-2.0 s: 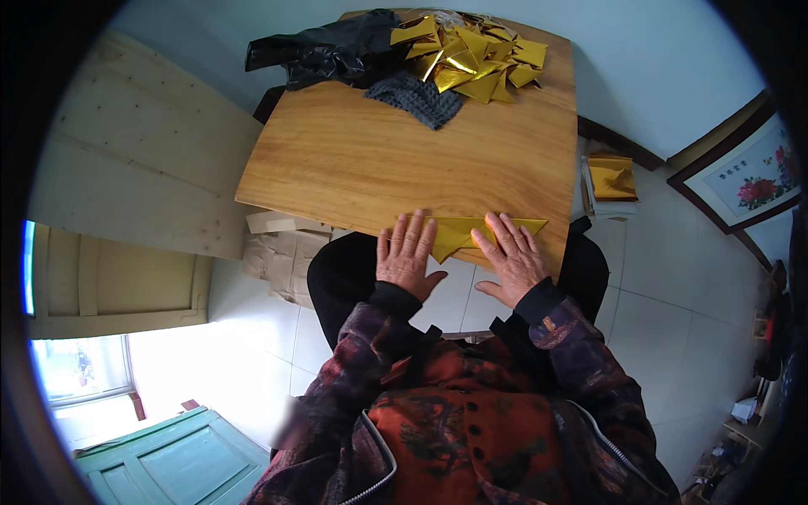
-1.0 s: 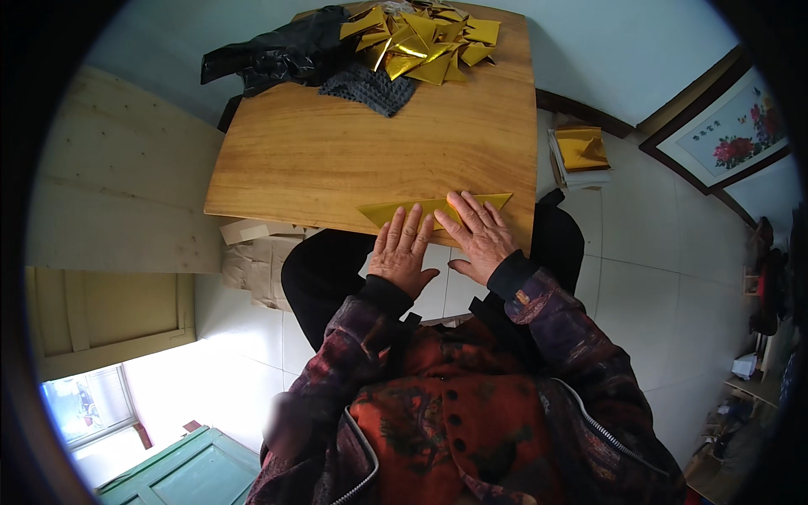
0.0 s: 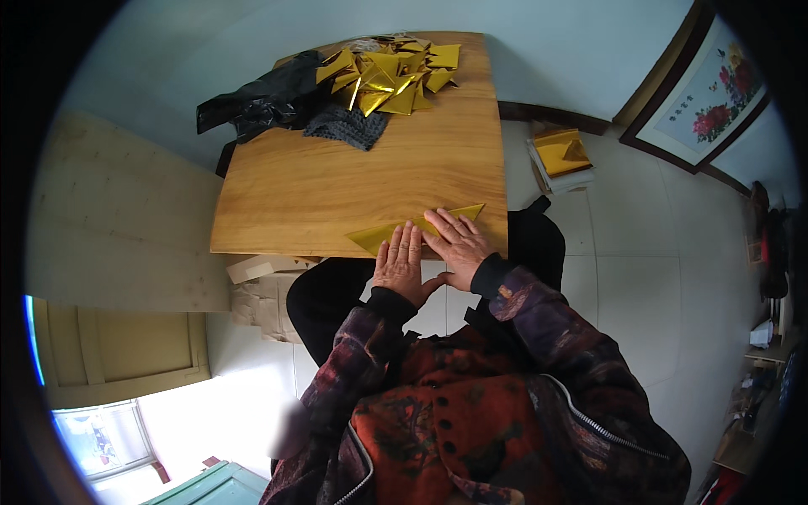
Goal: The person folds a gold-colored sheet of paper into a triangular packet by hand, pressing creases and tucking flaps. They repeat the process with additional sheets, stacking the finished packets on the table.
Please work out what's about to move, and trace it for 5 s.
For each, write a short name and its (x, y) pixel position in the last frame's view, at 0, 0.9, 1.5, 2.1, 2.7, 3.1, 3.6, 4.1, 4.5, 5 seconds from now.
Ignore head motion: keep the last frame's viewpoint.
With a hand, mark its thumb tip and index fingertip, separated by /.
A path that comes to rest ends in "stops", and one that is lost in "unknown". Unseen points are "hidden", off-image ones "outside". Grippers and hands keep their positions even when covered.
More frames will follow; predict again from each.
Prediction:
folded gold foil paper: (418, 225) (418, 225) (421, 224) (431, 222) (432, 222) (431, 220) (430, 220) (428, 215) (427, 208) (428, 207)
left hand: (443, 280)/(413, 228) (418, 249)/(416, 223) (420, 258)/(421, 227) (418, 260)/(435, 230) (415, 263)/(436, 231) (418, 261)/(436, 232) (421, 262)/(437, 231) (415, 258)/(437, 232) (412, 252)/(431, 233) (412, 250)/(435, 224)
right hand: (438, 271)/(423, 229) (469, 279)/(458, 255) (469, 274)/(452, 256) (458, 278)/(444, 262) (457, 277)/(445, 262) (455, 276)/(445, 261) (454, 272)/(446, 260) (447, 239)/(450, 242) (444, 232)/(453, 233) (442, 232)/(454, 228)

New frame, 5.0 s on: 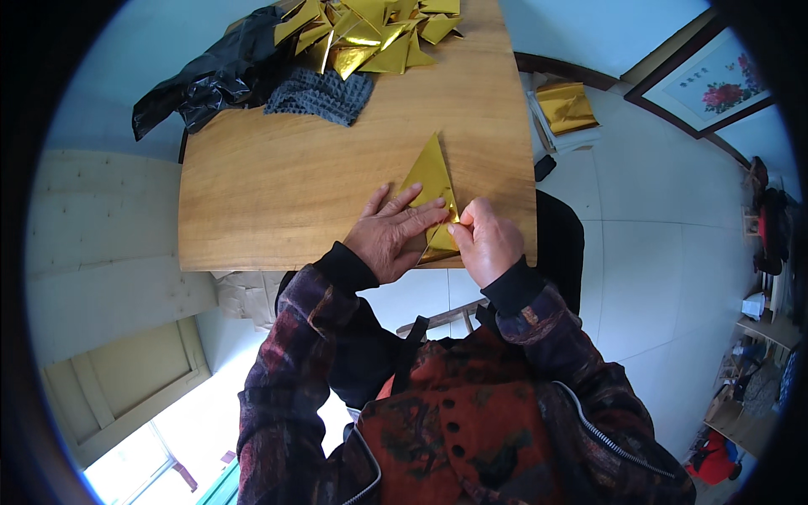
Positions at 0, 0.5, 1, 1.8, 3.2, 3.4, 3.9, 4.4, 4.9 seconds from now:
left hand: (417, 248)/(444, 217) (420, 245)/(448, 222) (423, 244)/(448, 221) (420, 239)/(444, 220) (421, 241)/(445, 215) (421, 242)/(445, 215) (422, 231)/(443, 213) stops
right hand: (453, 225)/(468, 221) (462, 228)/(469, 224) (461, 224)/(471, 223) (458, 223)/(467, 221) (454, 281)/(432, 248) (455, 280)/(431, 251) (473, 286)/(459, 254) (467, 281)/(451, 248) (454, 287)/(434, 250)

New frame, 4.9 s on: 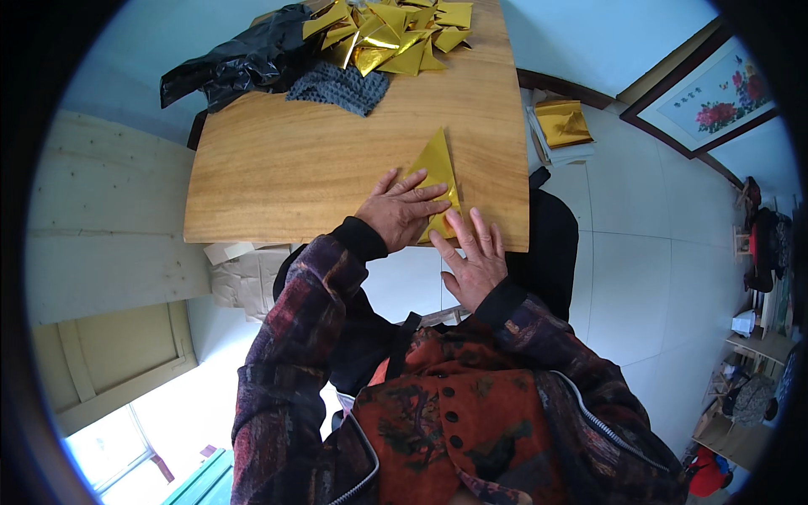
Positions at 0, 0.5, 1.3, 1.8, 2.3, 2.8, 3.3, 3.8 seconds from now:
right hand: (450, 274)/(434, 235) (476, 252)/(479, 232) (466, 229)/(471, 236) (467, 230)/(486, 232) (446, 229)/(469, 209) (450, 252)/(450, 222) (440, 274)/(423, 235) (439, 276)/(415, 243)

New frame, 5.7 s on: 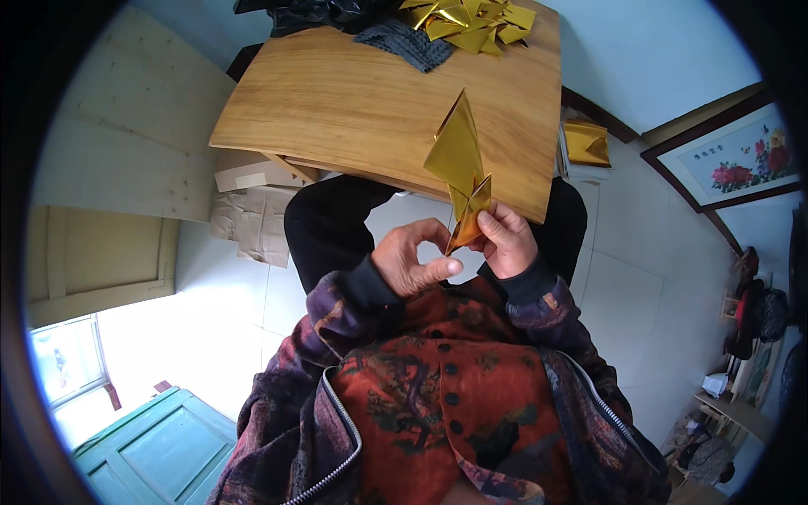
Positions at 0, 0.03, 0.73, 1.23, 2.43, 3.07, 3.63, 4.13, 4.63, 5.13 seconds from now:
folded gold foil paper: (460, 170) (456, 169) (423, 181) (413, 207) (416, 197) (456, 213) (481, 202) (481, 204) (495, 205) (477, 174)
left hand: (457, 257)/(446, 248) (460, 260)/(447, 251) (423, 241)/(436, 204) (419, 238)/(435, 185) (447, 237)/(448, 230) (458, 262)/(460, 255) (438, 255)/(429, 251) (441, 250)/(431, 252) (450, 174)/(453, 168) (456, 160)/(464, 145)
right hand: (483, 213)/(471, 211) (480, 214)/(468, 214) (457, 227)/(455, 233) (461, 230)/(460, 220) (463, 234)/(459, 224) (458, 246)/(457, 242) (481, 221)/(479, 217) (480, 223)/(477, 220) (487, 197)/(491, 187) (492, 179)/(488, 169)

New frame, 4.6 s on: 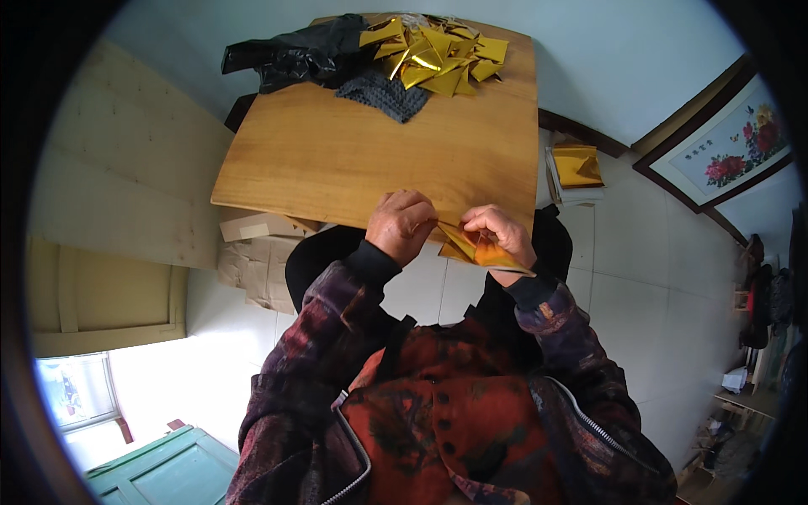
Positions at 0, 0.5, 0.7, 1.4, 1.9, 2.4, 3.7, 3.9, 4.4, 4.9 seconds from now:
folded gold foil paper: (477, 249) (461, 218) (458, 223) (455, 217) (453, 219) (459, 220) (454, 207) stops
left hand: (432, 223)/(434, 217) (440, 207)/(446, 191) (450, 221)/(454, 188) (457, 227)/(457, 190) (444, 217)/(443, 179) (450, 233)/(457, 192) (444, 235)/(463, 206) (443, 236)/(464, 208) (443, 234)/(464, 208) (432, 232)/(460, 200)
right hand: (469, 242)/(471, 233) (476, 222)/(471, 212) (479, 231)/(468, 214) (461, 222)/(461, 183) (461, 221)/(463, 182) (470, 240)/(468, 204) (483, 237)/(481, 234) (481, 231)/(483, 236) (480, 224)/(481, 231) (476, 217)/(479, 220)

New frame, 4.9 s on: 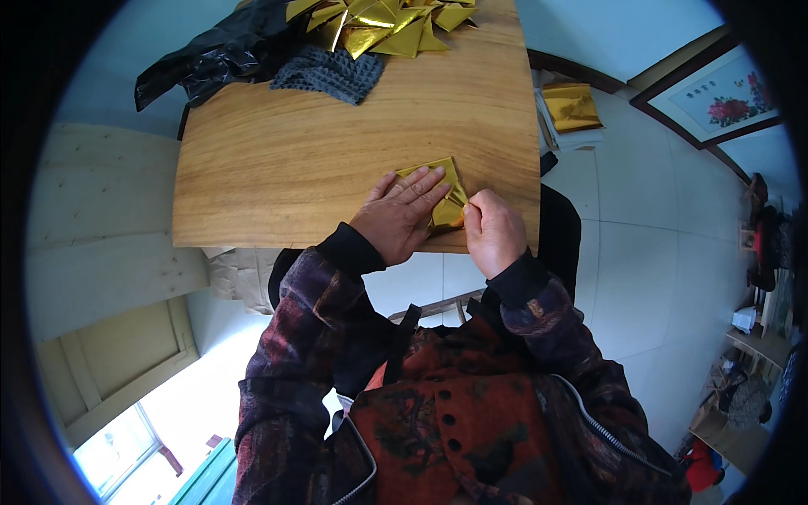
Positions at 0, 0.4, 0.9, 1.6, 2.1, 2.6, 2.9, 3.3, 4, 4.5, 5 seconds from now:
right hand: (469, 205)/(472, 208) (467, 202)/(474, 207) (465, 200)/(475, 202) (465, 199)/(475, 198) (467, 200)/(475, 200) (476, 212)/(481, 205) (475, 229)/(475, 211) (467, 257)/(467, 219) (458, 261)/(445, 224) stops

